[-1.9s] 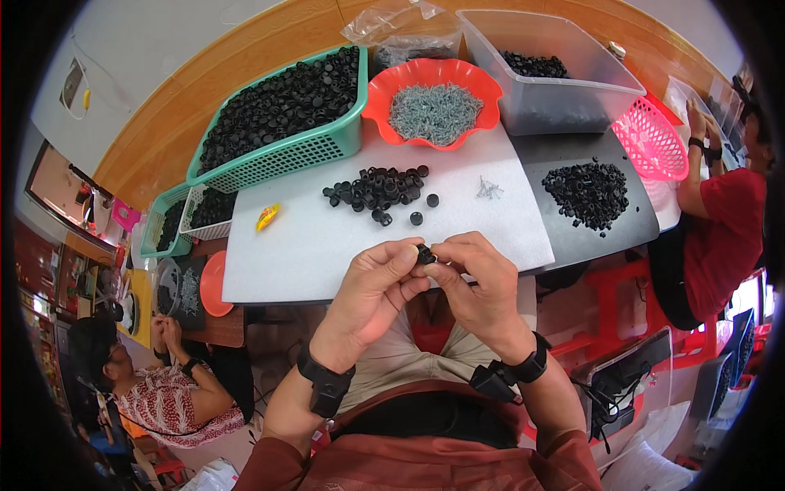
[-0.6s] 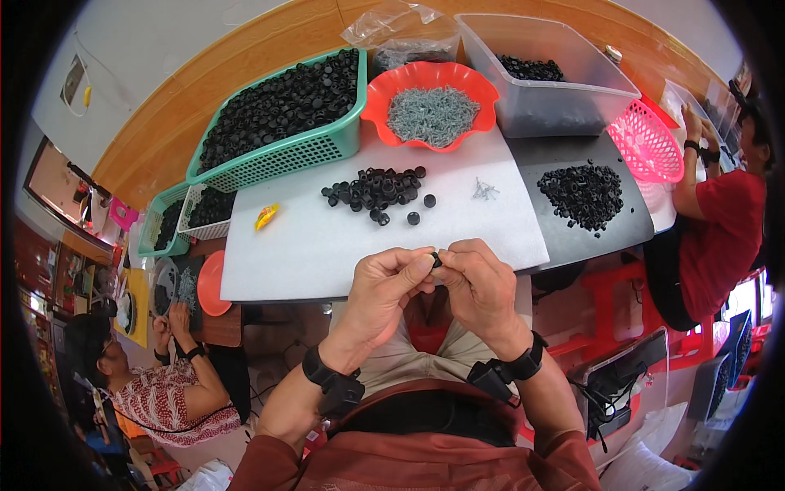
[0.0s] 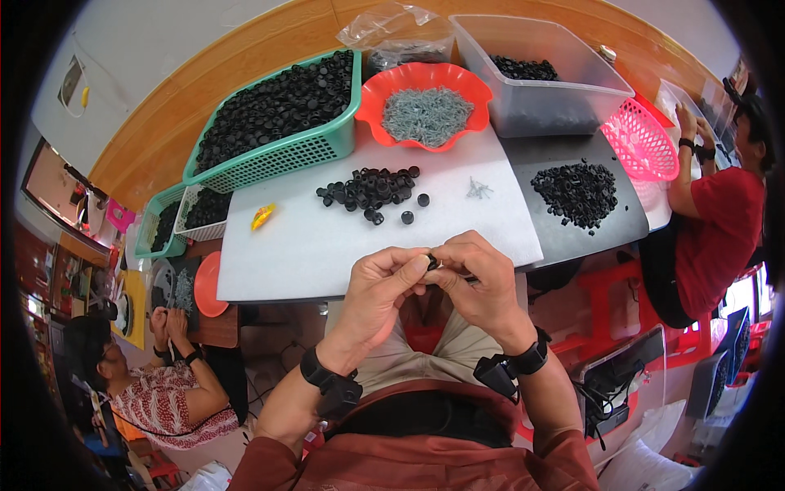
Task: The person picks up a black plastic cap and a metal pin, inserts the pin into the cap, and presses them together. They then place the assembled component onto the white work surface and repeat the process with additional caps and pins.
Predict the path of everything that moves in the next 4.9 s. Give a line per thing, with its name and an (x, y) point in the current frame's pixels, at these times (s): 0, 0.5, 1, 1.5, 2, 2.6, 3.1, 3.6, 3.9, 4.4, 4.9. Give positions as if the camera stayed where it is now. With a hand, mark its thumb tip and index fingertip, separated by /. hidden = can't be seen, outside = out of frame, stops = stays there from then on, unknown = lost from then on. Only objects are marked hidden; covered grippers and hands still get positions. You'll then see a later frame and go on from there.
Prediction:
left hand: (418, 262)/(428, 254) (425, 269)/(422, 259) (426, 265)/(423, 256) (430, 262)/(426, 254) (433, 255)/(428, 249) (284, 131)/(279, 128) (366, 229)/(356, 204) unknown
right hand: (431, 273)/(434, 252) (433, 282)/(431, 261) (434, 279)/(434, 261) (433, 276)/(435, 259) (438, 276)/(433, 252) (450, 261)/(447, 243) (452, 259)/(448, 243) (449, 249)/(444, 239) (457, 248)/(449, 237) (455, 247)/(451, 235) (449, 248)/(443, 238)

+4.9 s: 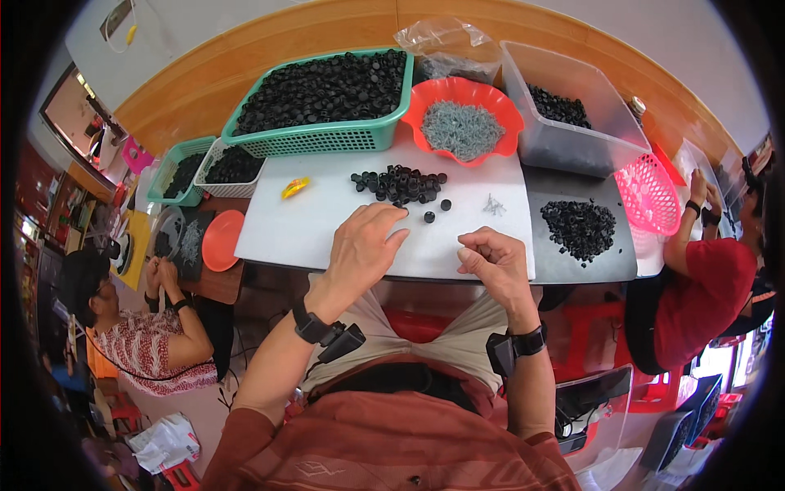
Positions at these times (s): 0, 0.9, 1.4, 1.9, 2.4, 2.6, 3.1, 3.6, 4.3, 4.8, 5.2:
small black plastic insert: hidden hidden hidden hidden hidden (400, 206) (398, 204) (386, 220) (394, 228) stops
left hand: (404, 234)/(402, 213) (403, 231)/(396, 222) (369, 205)/(369, 202) (354, 199)/(346, 188) (361, 204)/(355, 192) (362, 203)/(360, 195) (370, 207)/(369, 198) (380, 220)/(381, 213) (390, 236)/(392, 224) stops
right hand: (460, 251)/(456, 242) (462, 253)/(460, 244) (452, 251)/(452, 243) (393, 205)/(394, 195) (395, 208)/(400, 200) (398, 214)/(402, 202) (397, 213)/(406, 201) (394, 235)/(397, 219) (513, 211)/(514, 202) (517, 215)/(514, 201) (504, 234)/(505, 228)

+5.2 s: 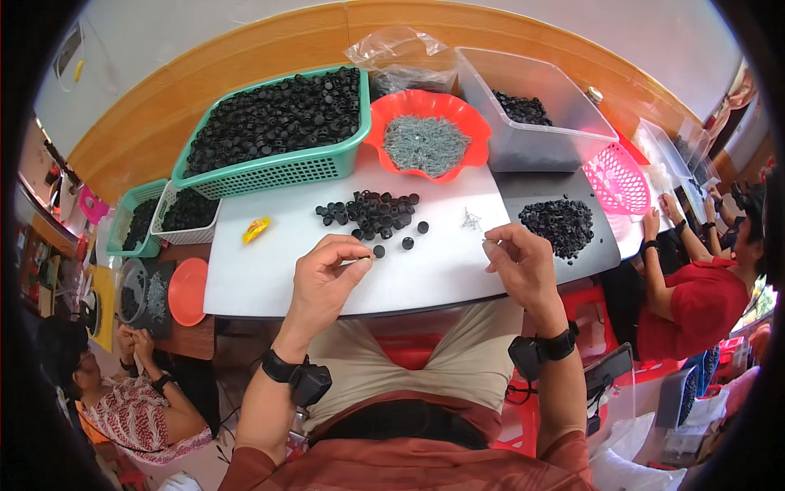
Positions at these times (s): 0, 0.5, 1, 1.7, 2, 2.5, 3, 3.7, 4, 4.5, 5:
small black plastic insert: (368, 258) (382, 267) (393, 278) (405, 284) (412, 287) (420, 294) (428, 297) (427, 290) (428, 289) (440, 283) (466, 272)
small metal pin: (486, 242) (420, 276) (403, 286) (409, 289) (415, 291) hidden hidden (424, 284) (427, 282) (434, 277) (460, 267)
left hand: (367, 265)/(369, 253) (372, 271)/(378, 261) (378, 279)/(387, 269) (391, 288)/(396, 277) (399, 293)/(404, 277) (406, 294)/(412, 287) (413, 297)/(415, 292) (411, 291)/(422, 274) (411, 286)/(420, 276) (427, 284)/(431, 272) (408, 250)/(402, 237)
right hand: (487, 247)/(487, 241) (425, 283)/(427, 269) (408, 291)/(409, 279) (413, 299)/(415, 291) (419, 299)/(419, 289) (425, 309)/(427, 286) (425, 311)/(428, 277) (426, 301)/(432, 284) (430, 296)/(436, 281) (439, 288)/(450, 274) (463, 279)/(470, 266)

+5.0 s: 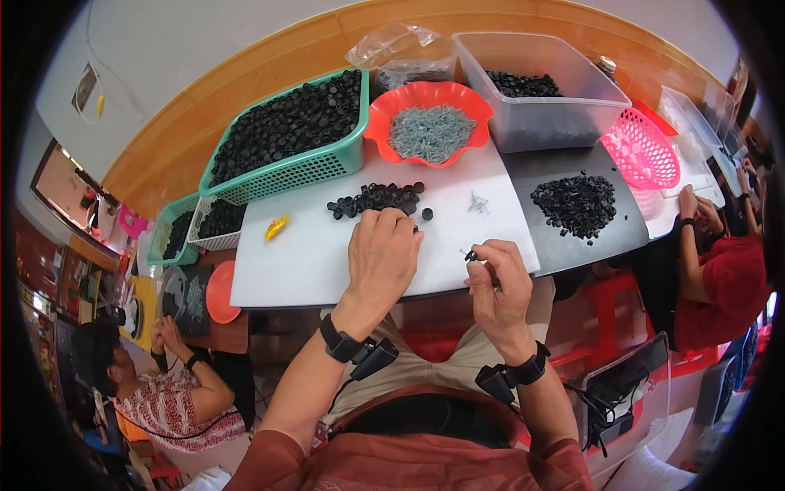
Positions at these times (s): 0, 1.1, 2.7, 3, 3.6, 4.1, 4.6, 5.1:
small black plastic insert: (471, 257) (470, 259) (451, 276) (451, 277) hidden hidden hidden hidden
round black plastic cap: hidden (432, 256) (445, 273) (447, 276) (446, 281) (448, 280) (453, 286) (454, 293)
left hand: (416, 238)/(410, 226) (418, 253)/(429, 244) (429, 270)/(440, 264) (433, 274)/(444, 269) (436, 283)/(444, 270) (438, 284)/(445, 269) (442, 290)/(450, 281) (446, 296)/(454, 285)
right hand: (467, 264)/(475, 250) (468, 266)/(470, 253) (446, 284)/(455, 268) (451, 284)/(458, 268) (452, 288)/(455, 272) (454, 289)/(456, 269) (453, 292)/(461, 281) (452, 296)/(461, 285)

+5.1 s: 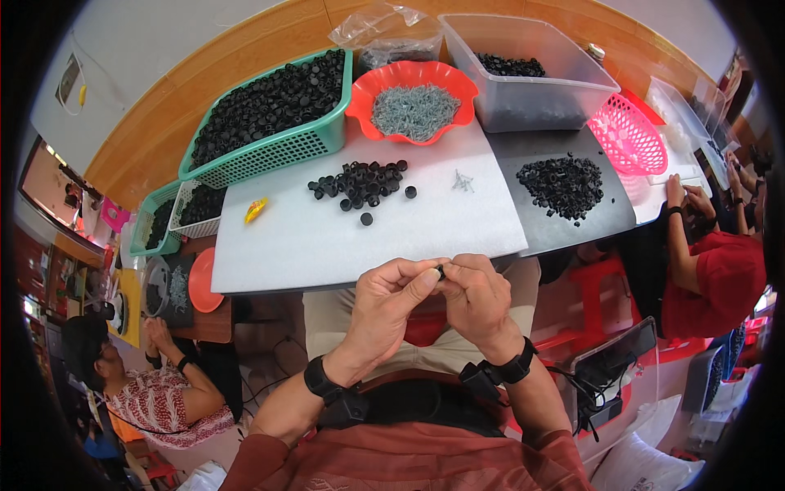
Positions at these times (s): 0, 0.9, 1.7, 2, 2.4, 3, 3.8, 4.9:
round black plastic cap: (439, 273) (425, 295) hidden hidden hidden hidden hidden hidden
left hand: (431, 276)/(438, 265) (422, 300)/(420, 284) (372, 283)/(370, 272) (277, 187)/(273, 183) (219, 145)/(216, 140) (340, 216)/(337, 199) (365, 219)/(362, 206) (366, 225)/(360, 215)
right hand: (436, 276)/(446, 264) (426, 304)/(423, 288) (414, 313)/(410, 289) (467, 301)/(466, 289) (483, 314)/(483, 305) (469, 321)/(469, 312) (455, 293)/(454, 282) (402, 205)/(398, 188)

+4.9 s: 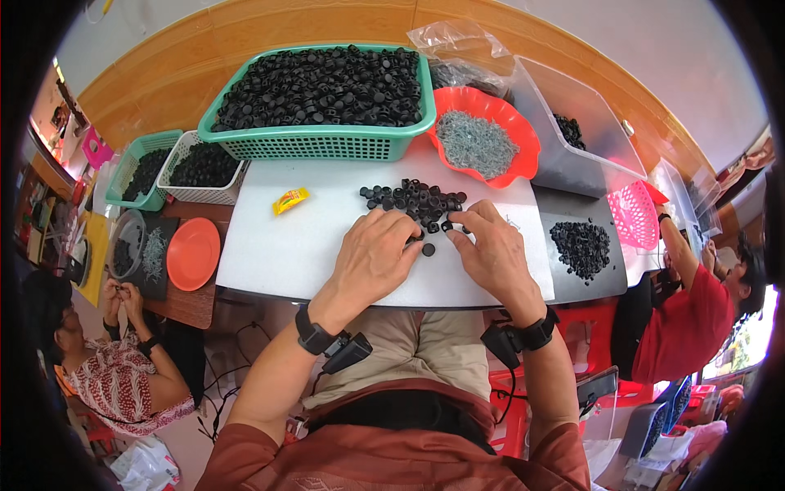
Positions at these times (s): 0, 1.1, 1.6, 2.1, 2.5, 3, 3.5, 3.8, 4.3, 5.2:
round black plastic cap: (416, 237) hidden (401, 235) (398, 236) (396, 236) (393, 234) (415, 228) hidden hidden (384, 245)
small black plastic insert: hidden hidden hidden hidden (425, 214) (427, 211) (423, 229) (421, 249) (425, 271) (454, 273)
right hand: (454, 236)/(454, 218) (453, 229)/(440, 217) (440, 222)/(435, 212) (434, 224)/(432, 211) (431, 224)/(432, 212) (438, 219)/(438, 213) (431, 238)/(426, 219) (421, 261)/(413, 229) (422, 278)/(421, 255) (448, 282)/(459, 265)

